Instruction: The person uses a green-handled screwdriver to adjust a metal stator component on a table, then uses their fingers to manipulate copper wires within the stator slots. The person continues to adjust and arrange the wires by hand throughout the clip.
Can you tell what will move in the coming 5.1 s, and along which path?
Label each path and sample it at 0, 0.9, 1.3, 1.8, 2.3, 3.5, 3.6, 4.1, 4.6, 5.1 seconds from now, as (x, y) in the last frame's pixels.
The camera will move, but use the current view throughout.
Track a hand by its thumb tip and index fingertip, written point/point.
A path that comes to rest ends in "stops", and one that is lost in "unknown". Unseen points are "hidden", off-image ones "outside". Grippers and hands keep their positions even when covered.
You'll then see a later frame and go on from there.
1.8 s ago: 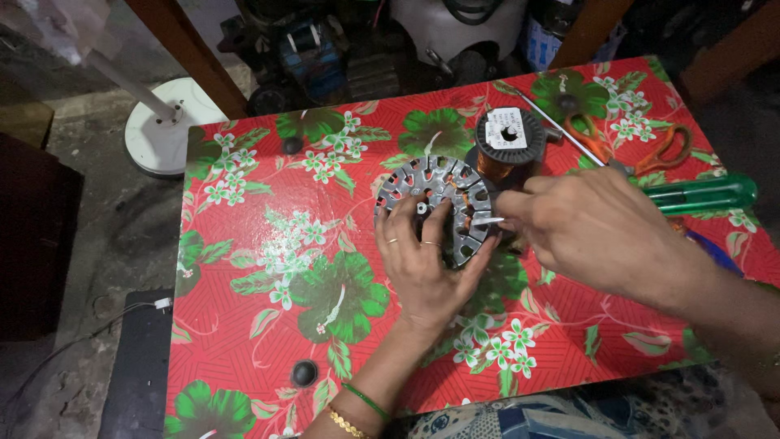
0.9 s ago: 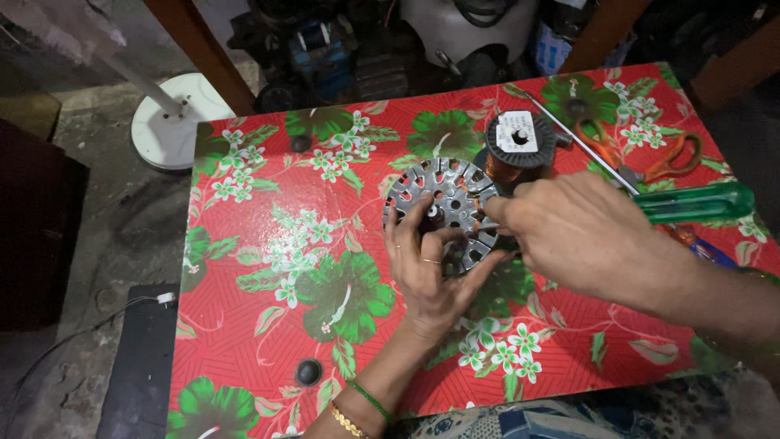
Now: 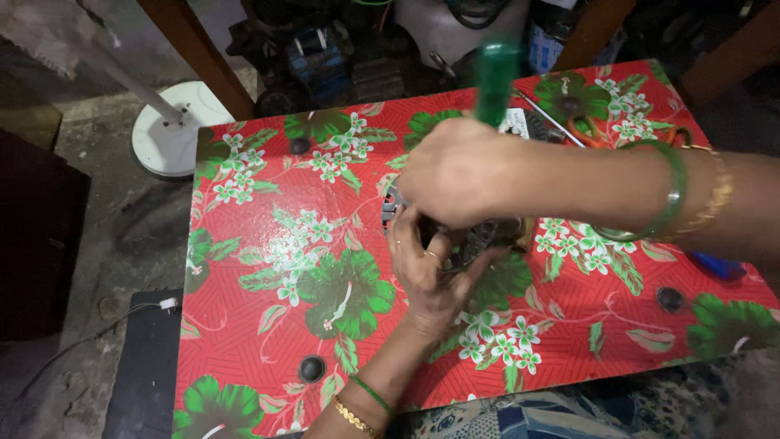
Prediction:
round slotted metal stator with shaft: (444, 227) (437, 204) (434, 200) (392, 186) (400, 174) (433, 177) stops
green-handled screwdriver: (490, 112) (569, 225) (569, 225) (569, 225) (569, 225) (569, 225) (578, 224) (545, 231) (583, 89) (544, 59)
left hand: (500, 250)/(457, 225) (477, 240)/(400, 170) (470, 249)/(390, 157) (421, 221)/(346, 142) (374, 211)/(396, 138) (390, 179)/(427, 168) (391, 176)/(428, 167) (393, 175)/(432, 166) stops
right hand: (435, 212)/(441, 202) (488, 179)/(489, 169) (485, 180)/(486, 175) (486, 181)/(487, 177) (486, 184)/(487, 180) (575, 248)/(568, 200) (593, 246)/(594, 215) (517, 240)/(517, 215) (573, 109)/(606, 45) (535, 71)/outside

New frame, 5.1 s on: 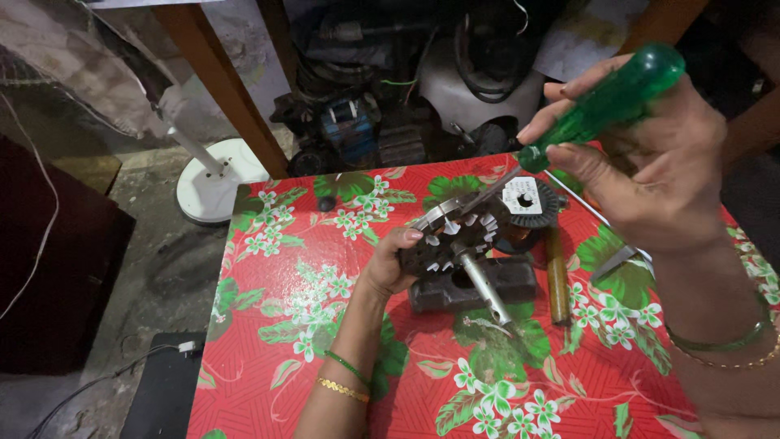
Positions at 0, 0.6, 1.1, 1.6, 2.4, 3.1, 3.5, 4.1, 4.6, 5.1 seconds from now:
green-handled screwdriver: (555, 140) (574, 142) (543, 120) (482, 104) (510, 141) (512, 154) (584, 229) (617, 185) (588, 147) (551, 115)
left hand: (415, 232)/(454, 227) (411, 234)/(451, 228) (412, 235)/(448, 230) (407, 231)/(441, 222) (414, 242)/(454, 218) (418, 243)/(466, 209) (404, 226)/(447, 218) (396, 231)/(437, 222) stops
right hand: (546, 150)/(575, 91) (576, 147)/(615, 97) (519, 120)/(577, 63) (462, 106)/(498, 49) (486, 132)/(524, 98) (491, 165)/(536, 123) (563, 233)/(590, 213) (638, 164)/(651, 164) (604, 120)/(627, 113) (555, 89)/(566, 85)

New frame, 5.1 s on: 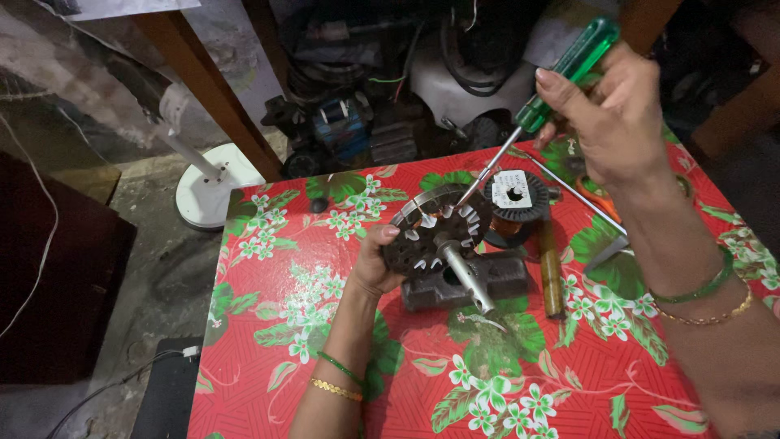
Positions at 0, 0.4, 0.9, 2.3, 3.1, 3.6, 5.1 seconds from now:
green-handled screwdriver: (541, 106) (541, 106) hidden (621, 205) (441, 149) (376, 139) (565, 261)
left hand: (394, 227)/(433, 218) (395, 233)/(435, 220) (387, 210)/(426, 201) (394, 219)/(430, 209) (405, 211)/(444, 202) (405, 216)/(444, 208) (409, 232)/(444, 207)
right hand: (542, 79)/(554, 75) (545, 76)/(555, 69) (499, 220)/(550, 188) (609, 211)/(615, 203) (445, 147)/(463, 105) (370, 167)/(382, 101) (587, 266)/(559, 238)

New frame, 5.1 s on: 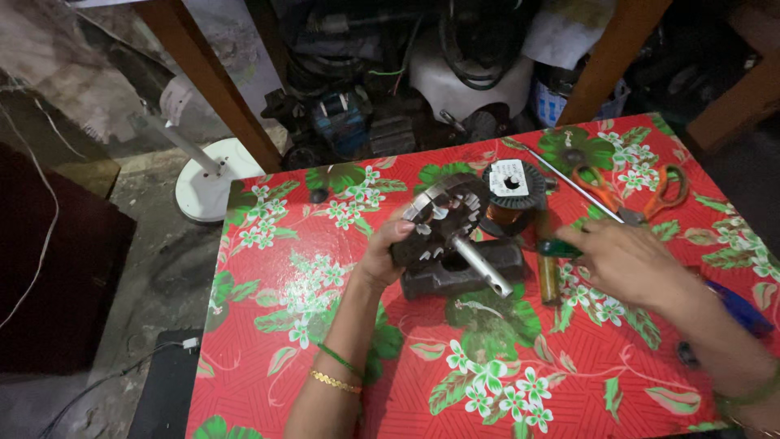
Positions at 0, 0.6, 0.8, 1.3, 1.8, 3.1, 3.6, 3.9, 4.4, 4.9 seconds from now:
round slotted metal stator with shaft: (440, 219) (418, 209) (431, 227) (446, 249) (435, 250) (452, 258) (455, 253) stops
left hand: (407, 223)/(442, 200) (432, 259)/(405, 163) (443, 277)/(411, 164) (445, 326)/(427, 186) (411, 270)/(381, 181) (439, 228)/(439, 214) (445, 226)/(443, 210) (446, 224)/(444, 212) (447, 225)/(443, 212) (430, 218)/(432, 201)
right hand: (583, 259)/(556, 231) (523, 226)/(522, 207) (518, 224)/(519, 207) (507, 244)/(517, 213) (483, 272)/(499, 216) (489, 286)/(497, 242) (478, 290)/(496, 233) (471, 303)/(484, 233) (496, 267)/(500, 257) (481, 299)/(476, 288)

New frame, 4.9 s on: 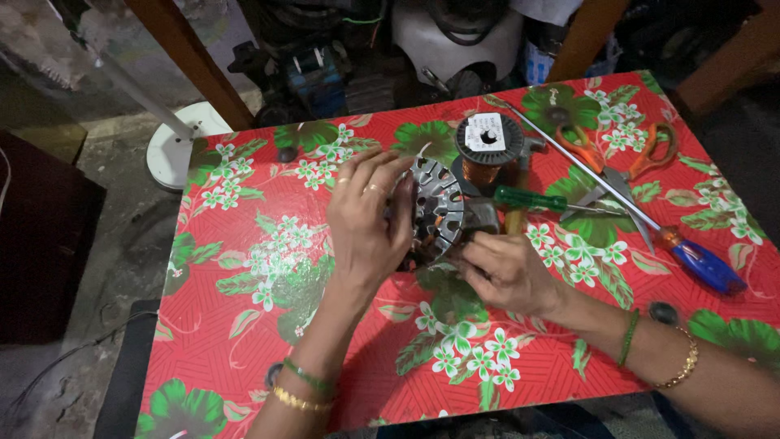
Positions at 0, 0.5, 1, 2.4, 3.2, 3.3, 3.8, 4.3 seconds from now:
left hand: (405, 180)/(406, 161) (470, 291)/(474, 242) (473, 285)/(484, 274) (452, 222)/(448, 219) (430, 215)/(433, 202) (426, 212)/(431, 198) (452, 253)/(397, 182) (431, 259)/(400, 171)
right hand: (460, 267)/(454, 256) (490, 276)/(487, 268) (473, 272)/(463, 257) (463, 261)/(457, 246) (476, 230)/(494, 245) (482, 237)/(497, 246) (494, 278)/(504, 268) (451, 257)/(470, 216)

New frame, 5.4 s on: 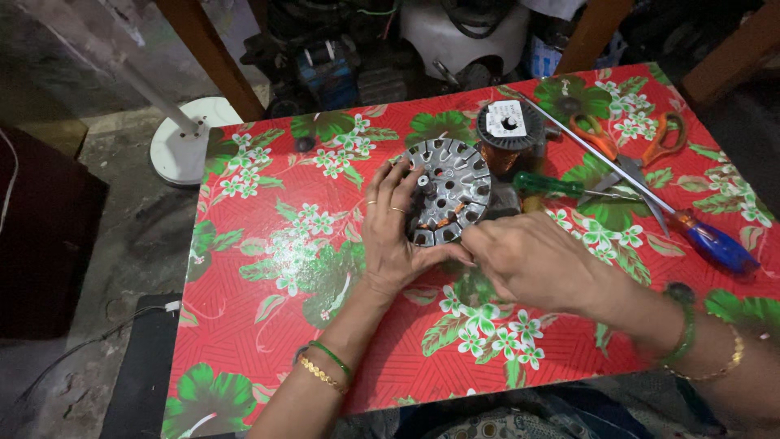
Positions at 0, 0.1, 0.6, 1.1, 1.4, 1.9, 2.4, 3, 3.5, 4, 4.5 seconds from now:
left hand: (470, 258)/(417, 169) (473, 256)/(419, 168) (478, 247)/(417, 161) (482, 232)/(425, 166) (480, 232)/(426, 168) (487, 232)/(437, 176) (484, 234)/(463, 189) (482, 242)/(448, 206) (475, 243)/(450, 207) (477, 244)/(453, 208) (477, 243)/(461, 199)
right hand: (480, 261)/(481, 253) (494, 264)/(486, 252) (480, 249)/(480, 239) (470, 230)/(477, 219) (463, 219)/(466, 207) (461, 185)/(467, 173) (481, 186)/(488, 178) (476, 184)/(483, 180) (474, 185)/(480, 183) (476, 186)/(482, 182) (479, 189)/(486, 185)

